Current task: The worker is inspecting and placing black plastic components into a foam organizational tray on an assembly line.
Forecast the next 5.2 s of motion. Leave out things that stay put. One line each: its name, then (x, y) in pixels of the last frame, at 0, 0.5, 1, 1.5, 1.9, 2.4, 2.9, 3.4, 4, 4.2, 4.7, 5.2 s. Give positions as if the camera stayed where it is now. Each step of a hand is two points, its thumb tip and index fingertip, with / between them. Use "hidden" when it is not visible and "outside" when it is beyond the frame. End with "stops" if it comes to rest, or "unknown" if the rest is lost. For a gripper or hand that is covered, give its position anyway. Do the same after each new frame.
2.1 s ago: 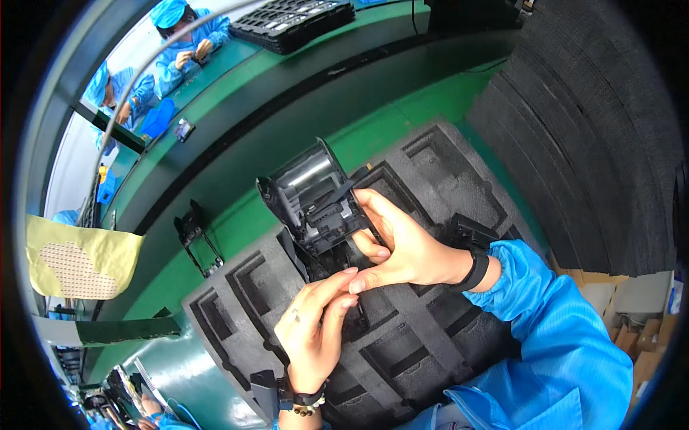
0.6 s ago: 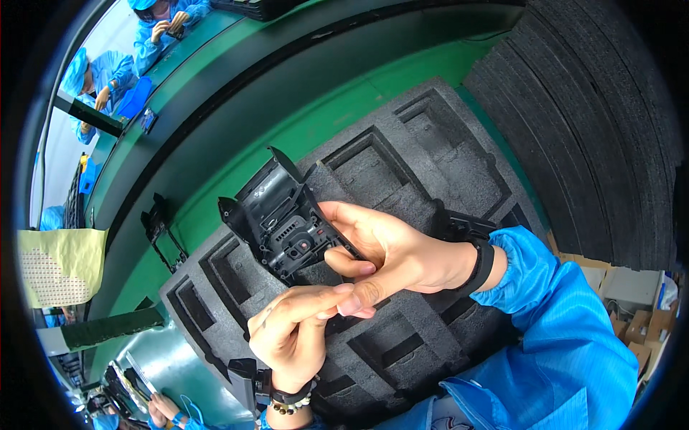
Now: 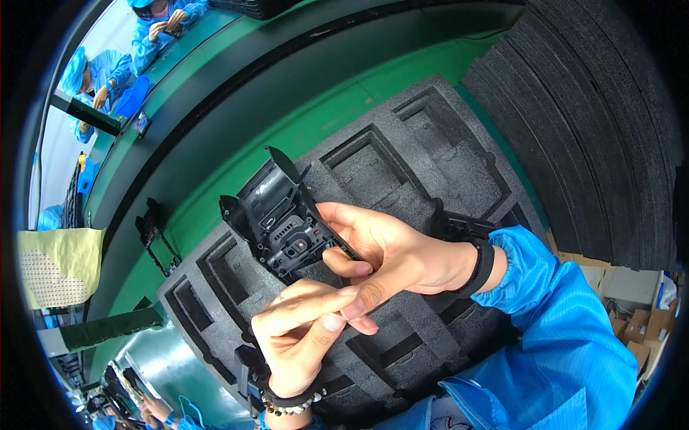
black plastic housing frame: (285, 229) (283, 218) (283, 219) (283, 218) (284, 218) (283, 221) (284, 217) (285, 213) stops
right hand: (348, 325)/(287, 238) (346, 316)/(291, 221) (349, 319)/(290, 218) (352, 319)/(289, 215) (352, 318)/(288, 217) (351, 316)/(291, 221) (345, 314)/(292, 211) (353, 317)/(292, 205) stops

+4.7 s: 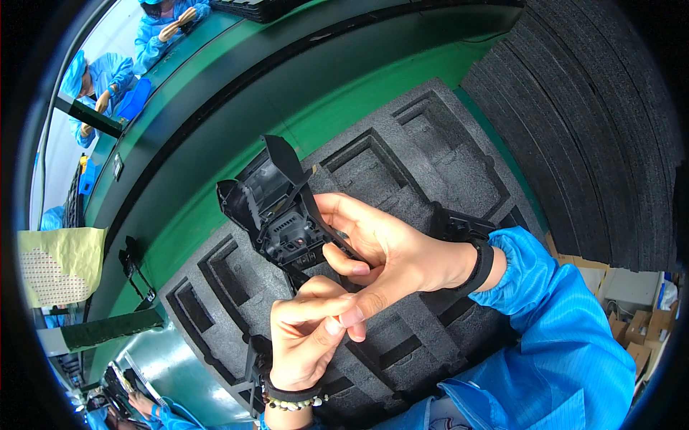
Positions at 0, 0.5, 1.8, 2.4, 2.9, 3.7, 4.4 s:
black plastic housing frame: (282, 219) (284, 217) (282, 230) (285, 224) (288, 221) (291, 215) (291, 207)
left hand: (335, 327)/(344, 298) (340, 322)/(347, 294) (331, 307)/(329, 305) (325, 302)/(332, 305) (325, 301)/(331, 297) (328, 299)/(339, 297) (333, 297)/(342, 297)
right hand: (343, 320)/(292, 210) (346, 319)/(292, 208) (343, 325)/(294, 226) (346, 322)/(299, 218) (344, 316)/(300, 216) (346, 311)/(302, 205) (349, 309)/(304, 197)

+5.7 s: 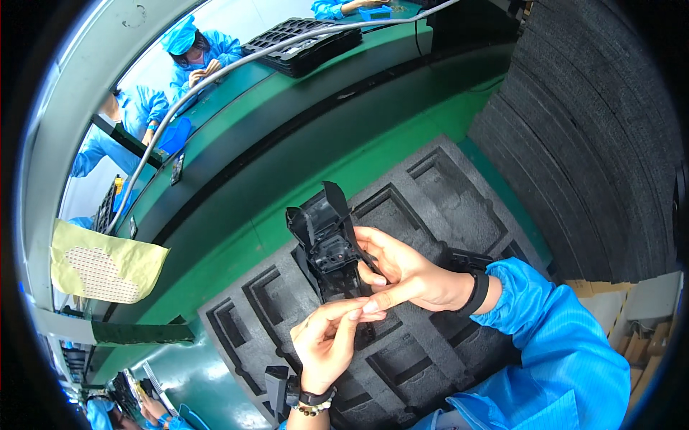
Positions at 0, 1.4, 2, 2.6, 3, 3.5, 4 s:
black plastic housing frame: (328, 241) (347, 221) (351, 221) (355, 178) (372, 161) (327, 226) (346, 229)
black plastic housing frame: (340, 287) (340, 287) (340, 287) (328, 278) (306, 270) (269, 280) (297, 289)
left hand: (356, 309)/(361, 302) (240, 240)/(241, 248) (332, 273)/(321, 289) (317, 255)/(312, 268) (286, 262)/(294, 234) (241, 284)/(281, 247) (307, 300)/(275, 256)
right hand: (367, 312)/(337, 234) (371, 218)/(353, 208) (371, 212)/(380, 209) (363, 157)/(364, 151) (390, 154)/(377, 158) (361, 225)/(343, 211) (358, 273)/(345, 229)

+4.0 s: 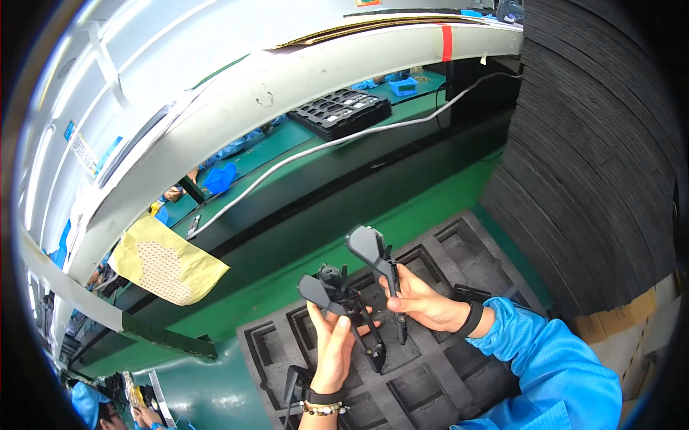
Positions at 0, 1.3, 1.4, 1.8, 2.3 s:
black plastic housing frame: (379, 267) (382, 276) (385, 280) (415, 269) (397, 295)
black plastic housing frame: (338, 307) (317, 296) (314, 296) (326, 297) (316, 292)
left hand: (345, 317)/(318, 286) (298, 299)/(314, 289) (285, 301)/(305, 281) (302, 302)/(317, 280) (320, 305)/(301, 281)
right hand: (386, 297)/(376, 269) (391, 264)/(375, 249) (390, 263)/(374, 250) (403, 250)/(376, 261) (384, 268)/(365, 277)

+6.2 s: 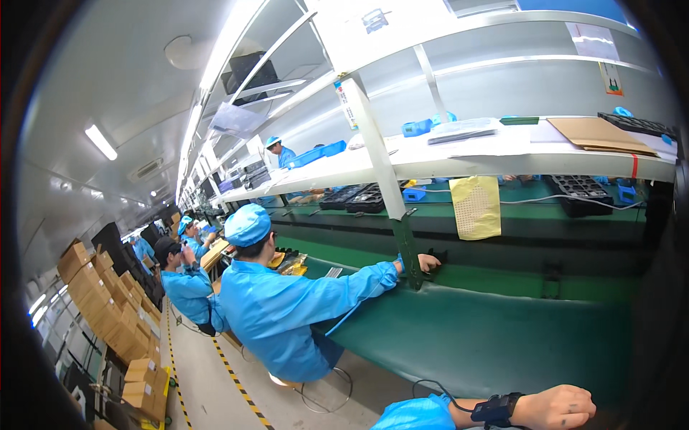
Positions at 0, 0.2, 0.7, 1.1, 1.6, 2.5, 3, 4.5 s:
left hand: (583, 423)/(582, 424) (587, 411)/(588, 411) (572, 394)/(580, 387) (563, 350)/(562, 343) (556, 340)/(560, 335) (557, 361)/(565, 362) (548, 361)/(557, 361) (569, 218)/(595, 245)

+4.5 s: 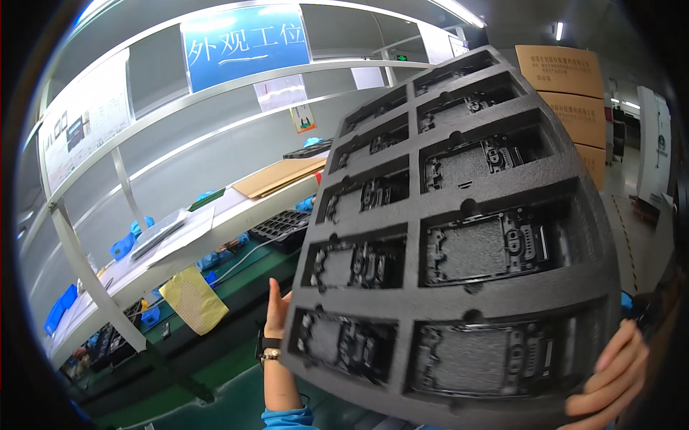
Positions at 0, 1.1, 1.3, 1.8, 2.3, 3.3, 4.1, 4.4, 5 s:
dark gray foam tray: (441, 231) (344, 384) (323, 405) (351, 399) stops
black plastic housing frame: (461, 73) (461, 73) (461, 73) (461, 73) (461, 73) (242, 392) hidden hidden (299, 344)
black plastic housing frame: (490, 360) (490, 360) (490, 360) (490, 360) (490, 360) (342, 311) (357, 231) (316, 264) (230, 333)
left hand: (269, 277)/(313, 278) outside outside outside outside (244, 410)/(240, 403) unknown
right hand: (577, 419)/(569, 426) (508, 300)/(494, 252) (437, 297)/(418, 263) (390, 316)/(380, 300) (410, 323)/(396, 314) (393, 309)/(386, 304) (406, 219)/(378, 197) unknown

